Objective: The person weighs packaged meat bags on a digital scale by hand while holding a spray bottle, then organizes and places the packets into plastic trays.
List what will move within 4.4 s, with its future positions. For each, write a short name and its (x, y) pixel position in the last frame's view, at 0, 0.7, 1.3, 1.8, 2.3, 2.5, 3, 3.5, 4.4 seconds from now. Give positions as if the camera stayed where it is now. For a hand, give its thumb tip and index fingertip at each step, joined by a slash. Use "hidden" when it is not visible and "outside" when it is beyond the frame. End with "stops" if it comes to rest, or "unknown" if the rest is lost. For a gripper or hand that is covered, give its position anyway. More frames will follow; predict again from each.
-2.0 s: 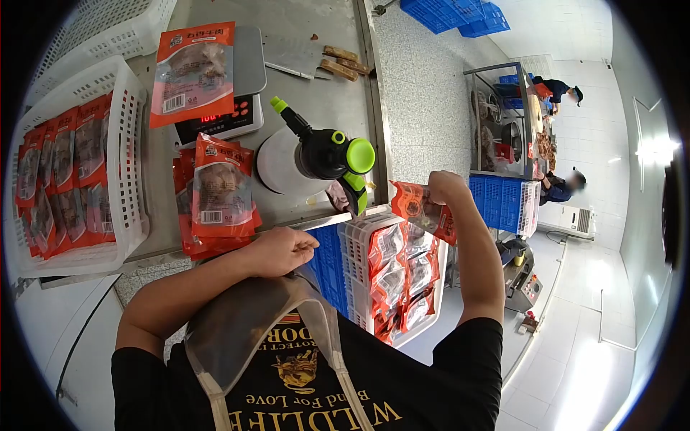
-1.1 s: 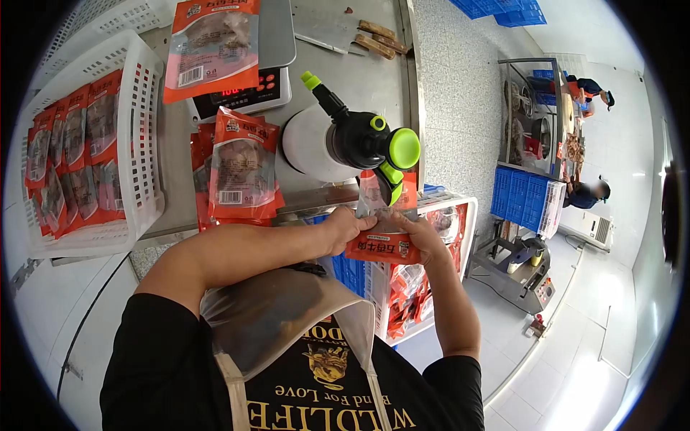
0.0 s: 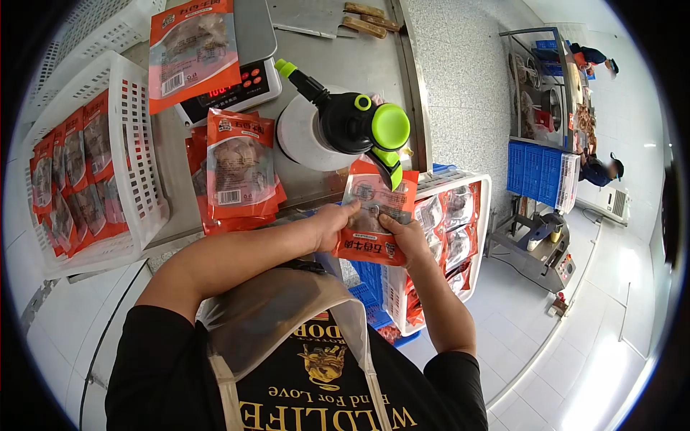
orange meat packet: (375, 213) (449, 185) (390, 272) (368, 290) (299, 215) (223, 136) (213, 29) (199, 51) (199, 51)
left hand: (362, 205)/(368, 214) (365, 207)/(371, 221) (355, 209)/(357, 215) (348, 223)/(352, 220) (283, 215)/(298, 202) (163, 116)/(177, 103) (110, 130)/(115, 107) (151, 95)/(162, 73) (145, 114)/(147, 97)
right hand: (382, 216)/(380, 215) (445, 205)/(449, 190) (400, 276)/(404, 272) (375, 286)/(382, 282) (327, 258)/(325, 229) (221, 169)/(215, 143) (173, 52)/(186, 45) (165, 191)/(157, 183) (267, 238)/(257, 226)

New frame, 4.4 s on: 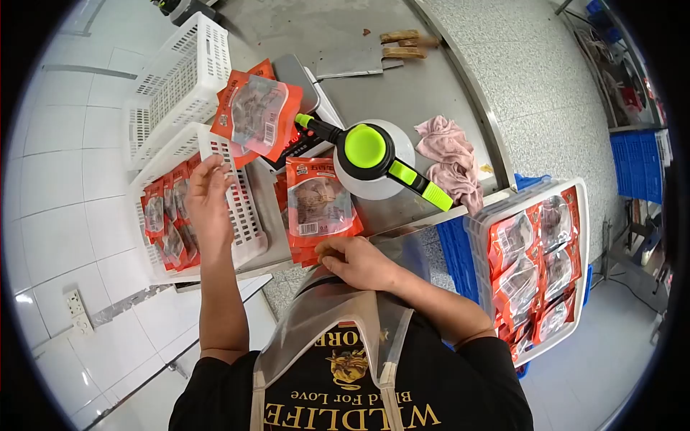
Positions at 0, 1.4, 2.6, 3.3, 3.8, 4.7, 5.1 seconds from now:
orange meat packet: (259, 114) (274, 209) (280, 254) (547, 339) (530, 317) (522, 316) (522, 316)
orange meat packet: (235, 108) (267, 206) hidden hidden hidden hidden hidden
stack of orange meat packets: (318, 205) (318, 205) (331, 230) (556, 353) (532, 342) (539, 344) hidden
left hand: (216, 170)/(217, 158) (285, 248)/(296, 244) (269, 267)/(269, 259) (542, 357)/(543, 348) (522, 313)/(523, 302) (500, 318)/(509, 303) (288, 294)/(290, 276)
right hand: (326, 260)/(321, 250) (291, 240)/(287, 253) (324, 263)/(330, 259) (535, 366)/(537, 359) (534, 351)/(548, 358) (554, 318)/(564, 317) (453, 270)/(448, 259)

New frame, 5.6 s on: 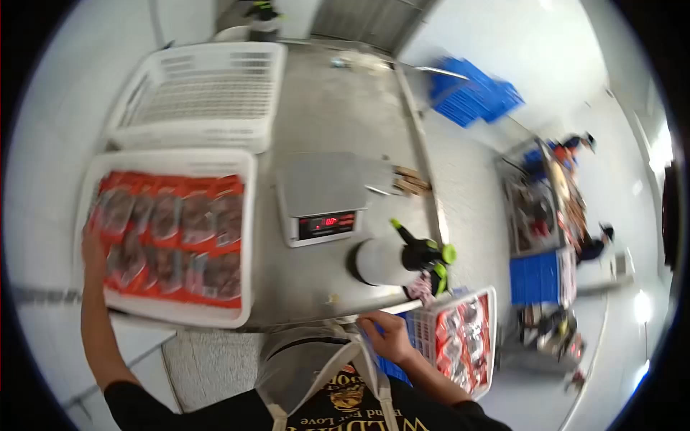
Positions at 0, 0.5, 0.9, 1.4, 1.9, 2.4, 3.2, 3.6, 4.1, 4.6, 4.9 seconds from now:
pump spray bottle with green handle: (403, 259) (403, 259) (403, 259) (401, 257) (400, 256) (399, 256) (386, 254) (390, 254) (399, 256) stops
orange meat packet: (115, 208) (115, 208) (117, 204) (206, 112) (336, 173) (345, 180) (331, 175) (331, 176) (339, 202) stops
left hand: (101, 236)/(97, 215) (124, 216)/(125, 214) (110, 207)/(105, 215) (183, 85)/(180, 85) (344, 196)/(349, 184) (348, 213)/(349, 190) (347, 191)/(344, 187) (343, 198)/(336, 187) (156, 246)/(153, 233) (146, 224)/(144, 214) (148, 175)/(148, 167)
right hand: (364, 322)/(362, 317) (353, 330)/(352, 324) (374, 322)/(373, 316) (438, 261)/(436, 258) (446, 269)/(427, 278) (447, 268)/(425, 275) (419, 255)/(408, 272) (420, 253)/(411, 271) (426, 242)/(418, 266) (418, 238)/(411, 262) (424, 244)/(416, 266)

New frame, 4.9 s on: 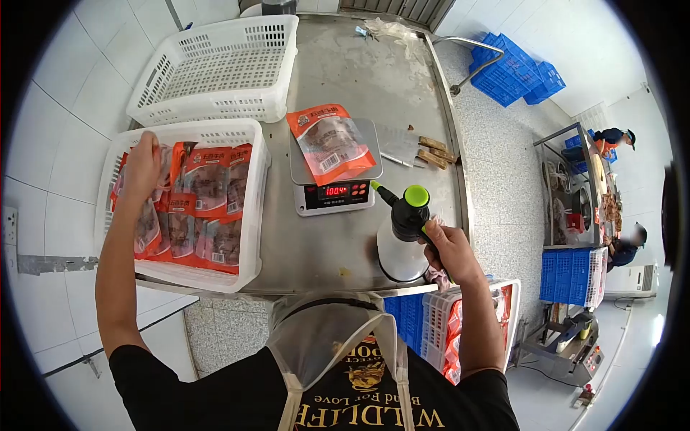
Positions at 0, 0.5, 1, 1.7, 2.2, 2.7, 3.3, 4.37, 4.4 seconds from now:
pump spray bottle with green handle: (406, 232) (413, 240) (388, 221) (398, 230) (391, 235) (399, 235) (400, 236) (372, 212) (372, 213)
orange meat packet: (164, 172) (336, 143) (334, 136) (325, 137) stops
orange meat packet: (148, 228) (148, 228) (148, 228) (148, 228) (148, 228) (139, 216) (168, 95) (325, 124) (325, 123)
left hand: (154, 147)/(154, 141) (337, 131)/(338, 127) (343, 152)/(340, 148) (266, 203)/(263, 188) (170, 226)/(166, 215) (137, 237)/(137, 231) (138, 92)/(140, 78) (333, 155)/(332, 135) (334, 156)/(333, 134)
right hand: (430, 220)/(422, 245) (438, 241)/(424, 258) (406, 217)/(399, 239) (422, 228)/(412, 249) (422, 230)/(414, 251) (440, 234)/(423, 252) (436, 242)/(419, 256) (385, 209)/(386, 232) (386, 210)/(386, 232)

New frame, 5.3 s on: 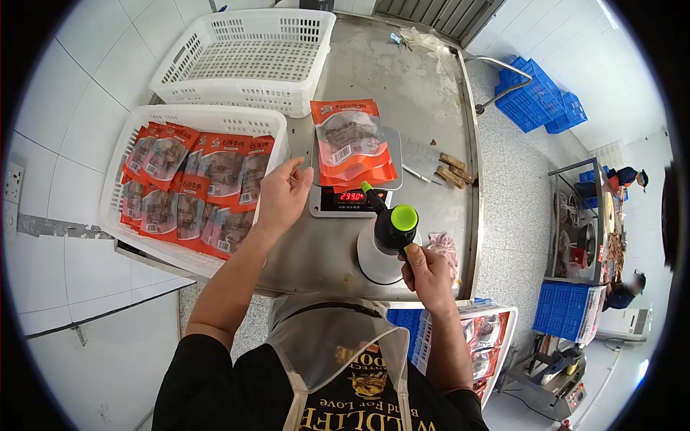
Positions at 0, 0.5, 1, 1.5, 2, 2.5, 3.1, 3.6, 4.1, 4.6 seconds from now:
pump spray bottle with green handle: (389, 241) (392, 242) (396, 247) (408, 249) (409, 257) stops
orange meat packet: (347, 133) (347, 133) (348, 134) (355, 133) (460, 314) (488, 365) (479, 343) (474, 337) (465, 337) hidden
left hand: (312, 171)/(302, 161) (304, 171)/(296, 161) (326, 157)/(319, 167) (321, 136)/(326, 136) (399, 310)/(426, 248) (483, 360)/(483, 356) (467, 331)/(472, 322) (470, 348)/(484, 335) (456, 360)/(474, 345) (173, 228)/(177, 205)
right hand: (412, 244)/(400, 262) (416, 245)/(404, 263) (424, 252)/(410, 269) (436, 273)/(424, 282) (480, 362)/(467, 332) (482, 379)/(485, 370) (479, 357)/(495, 358) (466, 340)/(481, 337) (468, 335)/(481, 336) (465, 321)/(484, 316)

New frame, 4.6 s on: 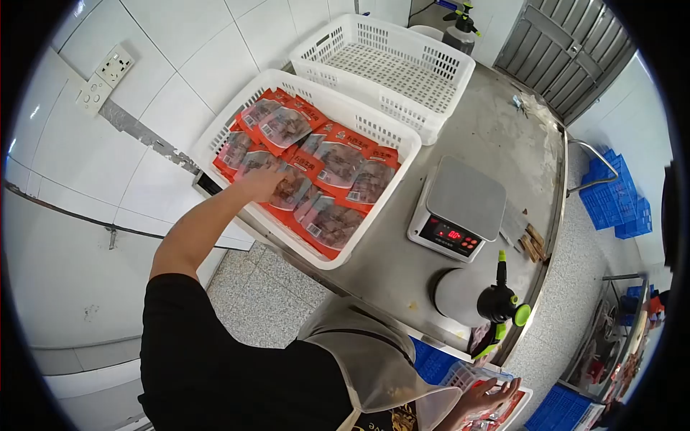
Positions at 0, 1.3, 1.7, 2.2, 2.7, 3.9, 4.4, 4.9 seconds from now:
pump spray bottle with green handle: (480, 300) (482, 299) (484, 300) (485, 300) (482, 299) (485, 295) (487, 295) (478, 285)
orange meat packet: (290, 185) (473, 167) (473, 186) stops
orange meat packet: hidden (268, 166) (268, 166) (268, 166) (268, 166) (268, 166) (268, 166) (301, 154)
left hand: (275, 192)/(289, 173) (466, 159)/(467, 152) (472, 221)/(480, 199) (470, 221)/(477, 197) (471, 222)/(478, 200) (403, 189)/(407, 178) (269, 204)/(286, 169) (304, 163)/(314, 149)
right hand: (501, 379)/(518, 379) (509, 334)/(484, 329) (507, 334)/(482, 328) (509, 335)/(484, 328) (507, 337)/(482, 325) (516, 318)/(491, 319) (512, 301)/(494, 315) (503, 289)/(486, 302)

